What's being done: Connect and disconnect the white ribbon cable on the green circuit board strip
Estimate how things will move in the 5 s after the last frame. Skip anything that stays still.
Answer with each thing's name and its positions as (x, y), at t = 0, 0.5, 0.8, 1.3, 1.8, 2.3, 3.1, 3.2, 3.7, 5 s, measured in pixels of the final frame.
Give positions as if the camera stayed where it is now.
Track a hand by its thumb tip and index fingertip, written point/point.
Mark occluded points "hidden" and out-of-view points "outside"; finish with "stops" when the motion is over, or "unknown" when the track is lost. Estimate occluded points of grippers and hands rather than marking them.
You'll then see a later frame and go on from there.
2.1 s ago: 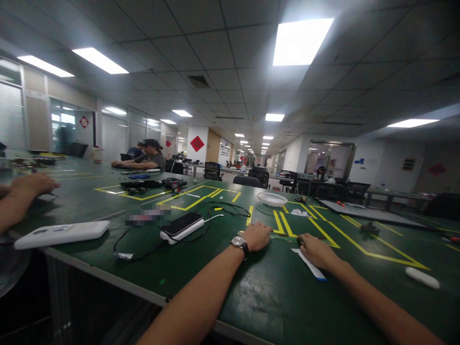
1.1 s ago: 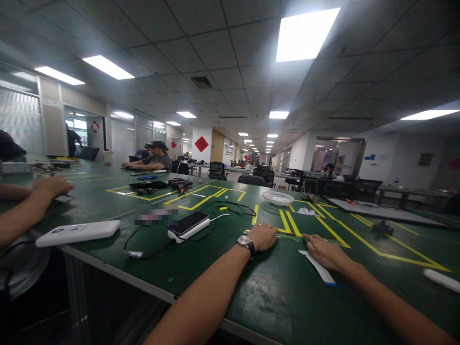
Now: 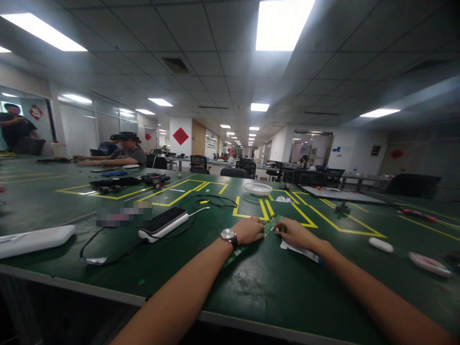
green circuit board strip: (257, 238) (253, 249) (256, 253) (261, 257) (261, 257) (261, 256) (271, 224) (271, 224) (273, 224) (261, 263)
white ribbon cable: (300, 251) (299, 251) (298, 252) (298, 251) (292, 247) (290, 246) (288, 238) (288, 238) (288, 238) (306, 249)
left hand: (264, 237)/(262, 233) (264, 234)/(263, 235) (265, 235)/(264, 237) (265, 238)/(267, 235) (266, 237)/(267, 235) (266, 238)/(267, 235) (263, 227)/(265, 228) (262, 228)/(265, 228) (263, 231)/(265, 230) (265, 235)/(267, 232)
right hand: (279, 233)/(276, 231) (279, 232)/(275, 228) (278, 233)/(275, 228) (278, 232)/(274, 228) (277, 232)/(274, 230) (277, 232)/(276, 232) (287, 224)/(283, 224) (288, 224)/(284, 225) (287, 227)/(283, 226) (287, 231)/(285, 230)

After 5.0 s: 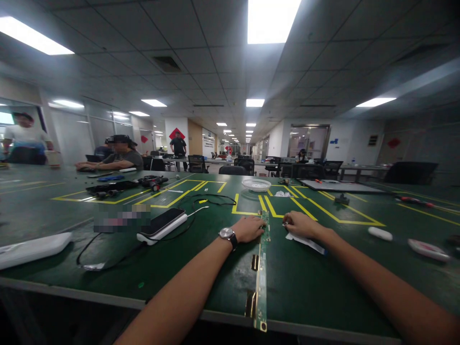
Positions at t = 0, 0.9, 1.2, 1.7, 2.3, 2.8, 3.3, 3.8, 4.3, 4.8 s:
green circuit board strip: (262, 259) (263, 260) (263, 260) (262, 260) (262, 259) (253, 243) (268, 218) (268, 219) (272, 219) (265, 266)
white ribbon cable: (306, 242) (299, 246) (299, 246) (299, 245) stops
left hand: (264, 232)/(267, 228) (264, 231)/(266, 228) (264, 231)/(266, 228) (264, 231)/(267, 229) (264, 229)/(267, 227) (260, 221)/(262, 220) (259, 226)/(262, 223) (260, 227)/(263, 224) (263, 220)/(264, 221) (263, 230)/(267, 220)
right hand: (286, 226)/(284, 225) (274, 230)/(270, 227) (274, 230)/(270, 226) (274, 230)/(274, 231) (276, 225)/(270, 224) (277, 225)/(266, 223) (287, 220)/(286, 221) (287, 222)/(286, 222) (283, 221)/(282, 223) (275, 225)/(264, 225)

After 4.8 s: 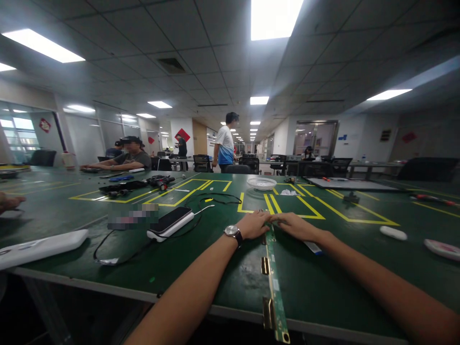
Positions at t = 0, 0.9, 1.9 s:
white ribbon cable: (312, 246) (301, 246) (294, 242)
right hand: (281, 223)/(270, 223) (279, 229)/(273, 224) (278, 229)/(276, 231)

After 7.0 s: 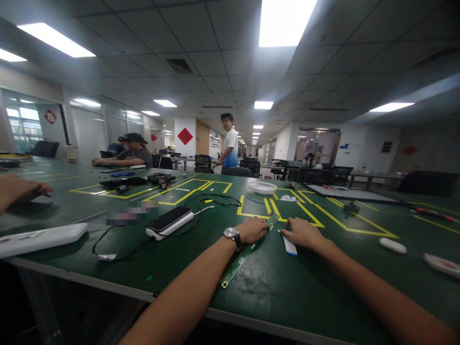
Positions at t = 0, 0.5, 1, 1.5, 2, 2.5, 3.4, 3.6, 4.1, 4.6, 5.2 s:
green circuit board strip: (252, 246) (251, 248) (252, 248) (252, 249) (251, 249) (250, 249) (251, 250) (250, 247) (279, 221) stops
white ribbon cable: (289, 243) (294, 241) (293, 247) (291, 250) (292, 251) (293, 248) (300, 246) stops
right hand: (280, 231)/(287, 229) (283, 224)/(285, 225) (278, 231)/(277, 231) (276, 230)/(275, 229) (274, 231)/(275, 231) (274, 230)/(272, 229) (277, 229)/(269, 230) (278, 230)/(271, 231) (301, 223)/(303, 224) stops

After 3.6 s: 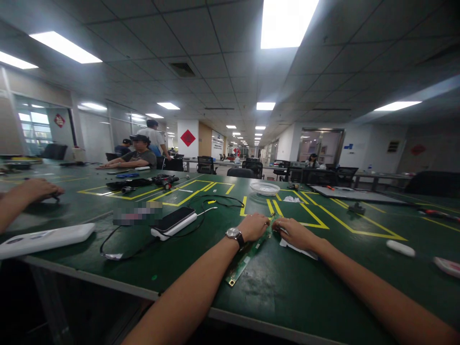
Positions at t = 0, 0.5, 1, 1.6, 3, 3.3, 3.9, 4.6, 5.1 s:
green circuit board strip: (253, 248) (282, 222) (281, 223) (281, 221) (260, 252) (263, 257) stops
white ribbon cable: (298, 249) (298, 249) (298, 249) (298, 249) (315, 247) (308, 251) (305, 250) (302, 250) (298, 248)
left hand: (267, 226)/(268, 227) (268, 230)/(270, 227) (269, 232)/(270, 228) (268, 230)/(270, 227) (268, 232)/(271, 230) stops
right hand: (281, 231)/(274, 232) (304, 224)/(307, 225) (303, 223)/(304, 225) (302, 224)/(304, 227) (294, 232)/(294, 230) (283, 233)/(282, 229) stops

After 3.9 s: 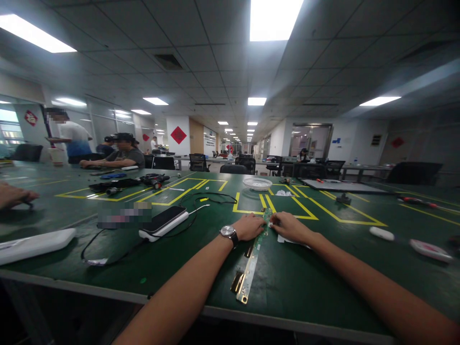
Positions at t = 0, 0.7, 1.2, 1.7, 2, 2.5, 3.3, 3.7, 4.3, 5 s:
green circuit board strip: (256, 250) (256, 251) (256, 251) (257, 252) (257, 251) (255, 250) (269, 218) (269, 219) (269, 218) (261, 230)
right hand: (273, 226)/(271, 225) (275, 226)/(273, 226) (274, 226)/(273, 226) (273, 225)/(274, 227) (272, 225)/(273, 227) (275, 224)/(265, 222) (285, 216)/(285, 218) (280, 221)/(279, 220) (280, 221)/(278, 220) (275, 226)/(269, 222)

